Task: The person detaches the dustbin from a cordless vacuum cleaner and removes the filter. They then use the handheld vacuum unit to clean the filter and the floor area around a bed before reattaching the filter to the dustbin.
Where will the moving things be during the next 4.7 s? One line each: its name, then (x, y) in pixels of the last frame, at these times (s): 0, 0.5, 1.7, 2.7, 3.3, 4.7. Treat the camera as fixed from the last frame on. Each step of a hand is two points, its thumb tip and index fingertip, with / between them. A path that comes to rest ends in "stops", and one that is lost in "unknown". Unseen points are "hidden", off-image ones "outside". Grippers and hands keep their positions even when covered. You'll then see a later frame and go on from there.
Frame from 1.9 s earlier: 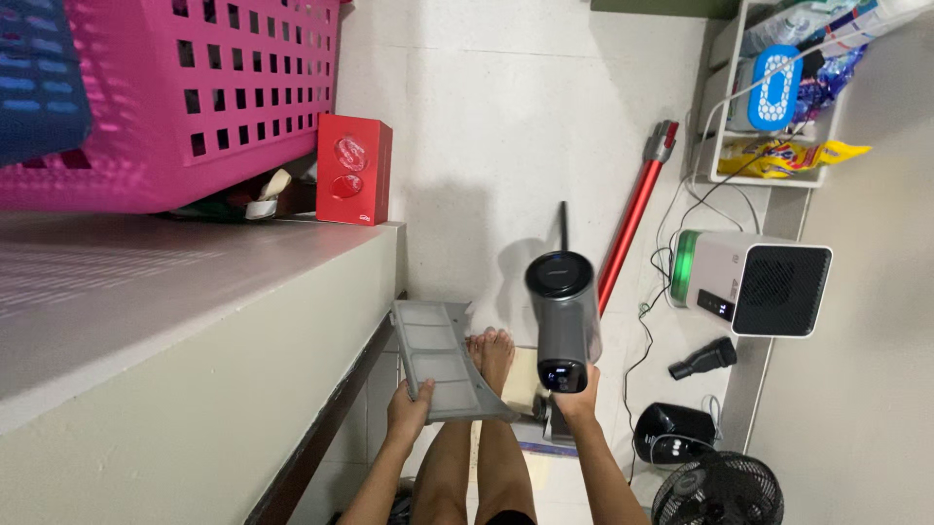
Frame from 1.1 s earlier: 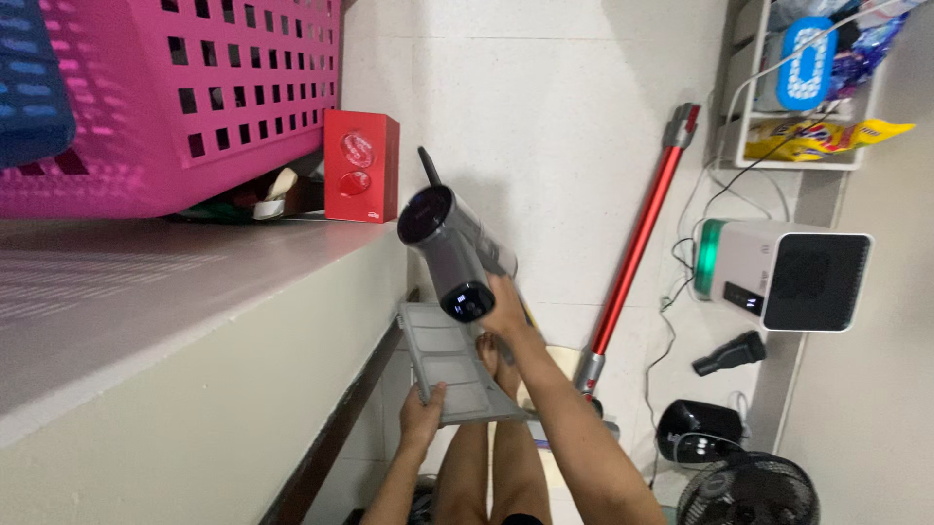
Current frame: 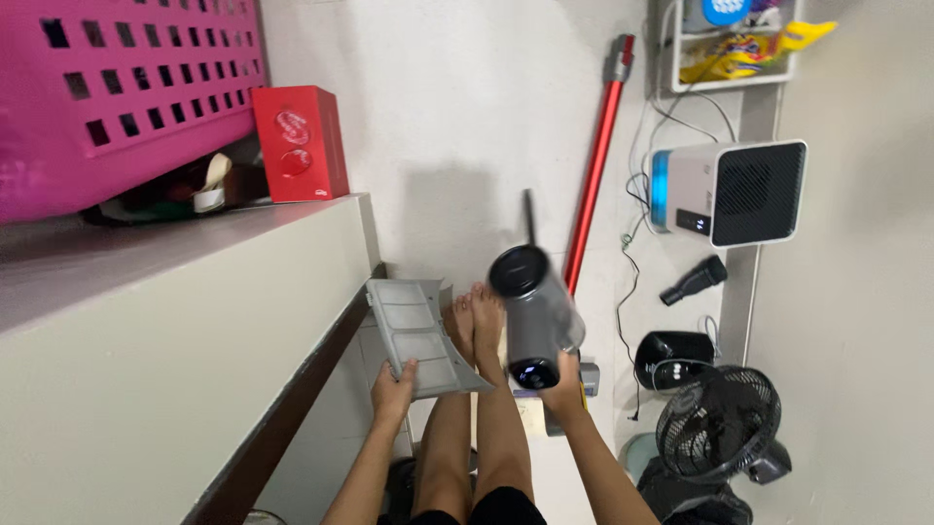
gray handheld vacuum: (531, 314) (572, 390) (667, 305) (657, 369) (749, 343) (570, 509)
gray mesh filter panel: (417, 338) (439, 320) (559, 225) (606, 207) (627, 233) (606, 324)
left hand: (412, 360)/(403, 360) (431, 344)/(418, 349) (551, 242)/(525, 237) (596, 216)/(567, 200) (618, 243)/(590, 229) (600, 336)/(576, 312)
right hand: (537, 380)/(554, 343) (562, 437)/(581, 411) (631, 337)/(655, 344) (616, 382)/(629, 394) (717, 317)/(705, 339) outside

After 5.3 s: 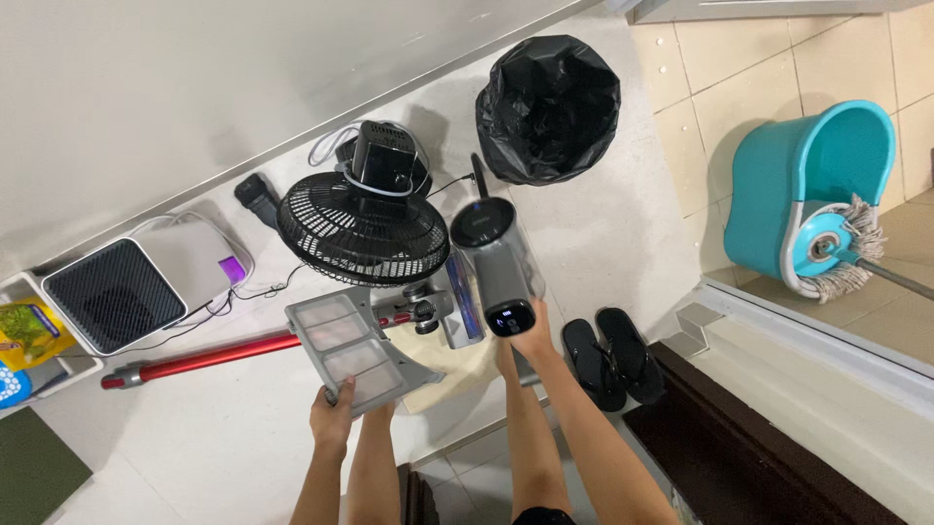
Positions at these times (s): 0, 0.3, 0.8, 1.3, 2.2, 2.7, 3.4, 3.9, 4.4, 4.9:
gray handheld vacuum: (496, 265) (481, 219) (479, 207) (478, 177) (532, 285) (627, 335) (549, 359) (475, 307) (493, 287) (493, 351)
gray mesh filter panel: (352, 351) (351, 341) (340, 338) (339, 338) (344, 344) (378, 354) (369, 357) (342, 358) (326, 344) (292, 378)
left hand: (351, 378)/(346, 386) (351, 368)/(347, 374) (339, 361)/(337, 369) (339, 363)/(336, 372) (346, 368)/(337, 378) (379, 375)/(367, 387) (362, 375)/(353, 391) (321, 387)/(326, 394) (309, 374)/(320, 376) (303, 416)/(294, 418)
right hand: (499, 328)/(521, 303) (498, 277)/(506, 261) (488, 269)/(497, 256) (484, 235)/(493, 235) (521, 341)/(548, 325) (591, 364)/(593, 366) (548, 418)/(567, 400) (503, 355)/(519, 325) (500, 349)/(516, 323) (520, 409)/(537, 368)

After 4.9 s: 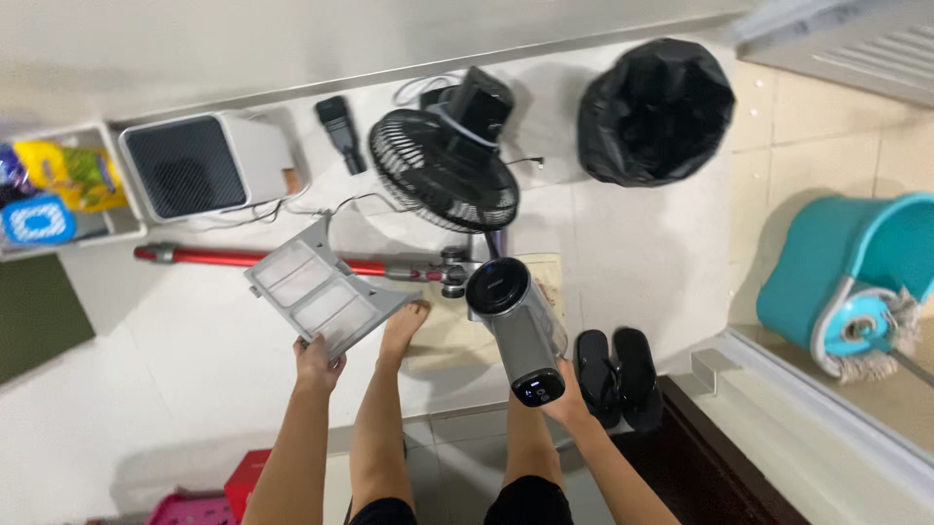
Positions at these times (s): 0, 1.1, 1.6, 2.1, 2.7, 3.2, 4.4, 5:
gray handheld vacuum: (517, 328) (406, 504) outside outside outside outside outside outside
gray mesh filter panel: (318, 296) (106, 395) (250, 335) outside hidden hidden outside outside
left hand: (320, 334)/(309, 334) (48, 449)/(85, 452) (163, 342)/(189, 363) outside unknown
right hand: (528, 389)/(554, 356) outside outside outside outside outside outside outside

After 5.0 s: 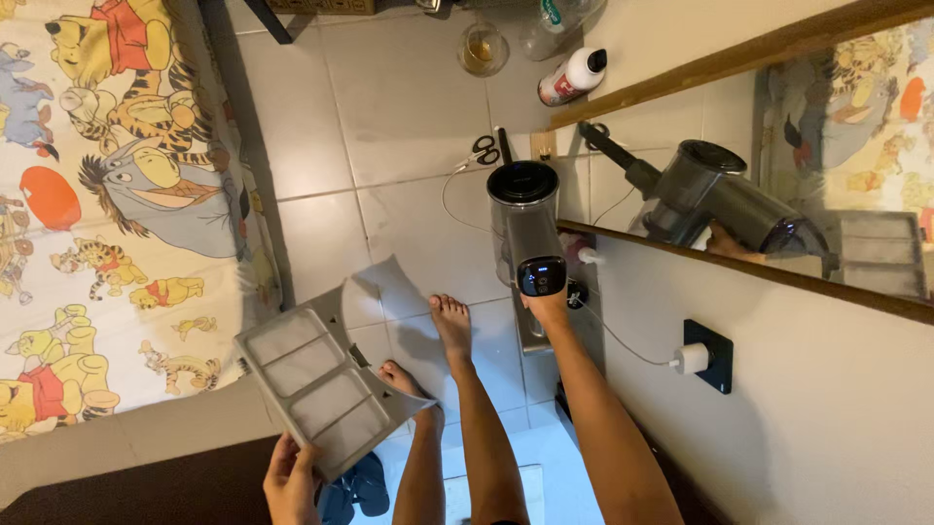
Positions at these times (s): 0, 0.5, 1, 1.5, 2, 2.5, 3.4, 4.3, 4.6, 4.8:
gray handheld vacuum: (530, 226) (528, 205) (506, 179) (491, 182) (345, 122) (328, 111) (236, 158) (347, 321) (330, 358) (384, 432)
gray mesh filter panel: (324, 382) (330, 389) (326, 376) (319, 384) (315, 399) (298, 433) (293, 448) (283, 515) (276, 523) outside
left hand: (312, 449)/(299, 431) (315, 440)/(301, 421) (317, 432)/(301, 417) (314, 436)/(296, 419) (317, 447)/(299, 434) (310, 467)/(291, 454) (301, 502)/(282, 487) outside outside outside
right hand: (520, 281)/(524, 287) (515, 262)/(514, 264) (502, 235)/(508, 241) (493, 238)/(511, 220) (366, 181)/(384, 163) (344, 168)/(363, 156) (284, 212)/(284, 184) (378, 366)/(386, 342) (368, 403)/(373, 369) (430, 461)/(420, 421)

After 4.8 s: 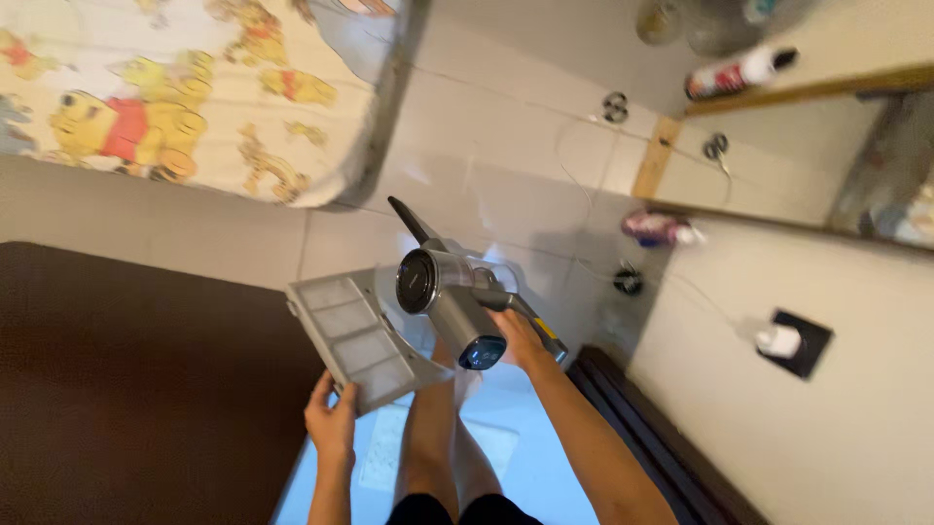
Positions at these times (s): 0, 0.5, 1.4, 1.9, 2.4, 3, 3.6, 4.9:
gray handheld vacuum: (450, 303) (544, 348) (511, 336) (484, 283) (543, 434) (557, 428) (546, 405) (563, 413)
gray mesh filter panel: (355, 337) (389, 387) (404, 393) (392, 398) (404, 401) (421, 412) (412, 407) (383, 357)
left hand: (354, 383)/(339, 366) (384, 429)/(369, 410) (397, 431)/(381, 410) (389, 438)/(372, 416) (399, 441)/(382, 419) (410, 452)/(397, 429) (406, 452)/(391, 427) (387, 406)/(364, 392)
right hand: (485, 346)/(488, 307) (529, 391)/(544, 375) (509, 383)/(530, 355) (472, 339)/(484, 320) (525, 481)/(530, 474) (533, 467)/(545, 459) (517, 442)/(536, 436) (545, 453)/(549, 462)

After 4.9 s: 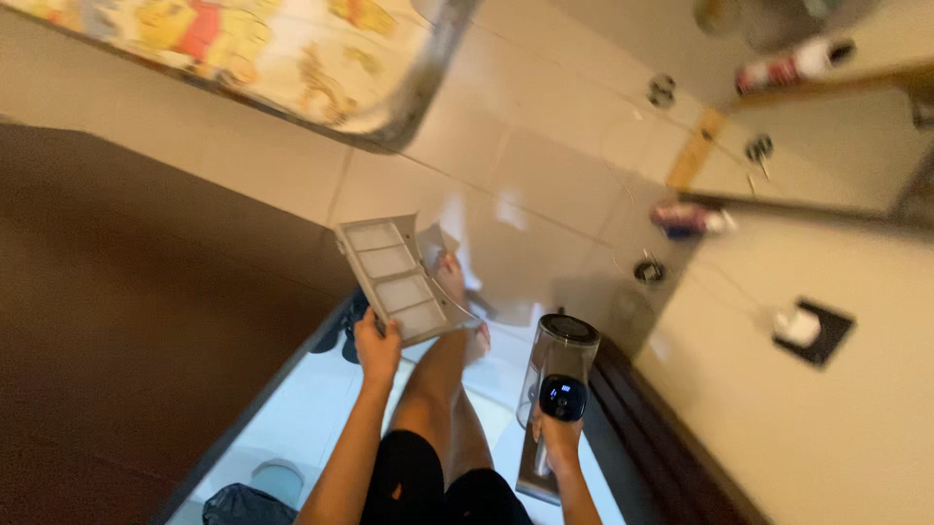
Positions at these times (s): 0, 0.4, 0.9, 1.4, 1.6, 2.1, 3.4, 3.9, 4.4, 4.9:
gray handheld vacuum: (562, 367) (495, 232) (294, 196) (174, 133) (180, 147) (111, 88) outside outside outside outside
gray mesh filter panel: (398, 277) (375, 256) (402, 243) (320, 216) (293, 220) (250, 179) (44, 112) outside outside outside
left hand: (393, 322)/(374, 307) (374, 288)/(368, 286) (375, 255)/(371, 257) (337, 221)/(323, 231) (320, 225)/(303, 231) (268, 199)/(260, 210) (52, 107)/(62, 119) (11, 87)/(19, 111) outside outside
right hand: (537, 403)/(540, 411) (505, 284)/(509, 271) (329, 204)/(321, 191) (203, 160)/(192, 137) (210, 161)/(203, 147) (149, 113)/(141, 92) outside outside outside outside

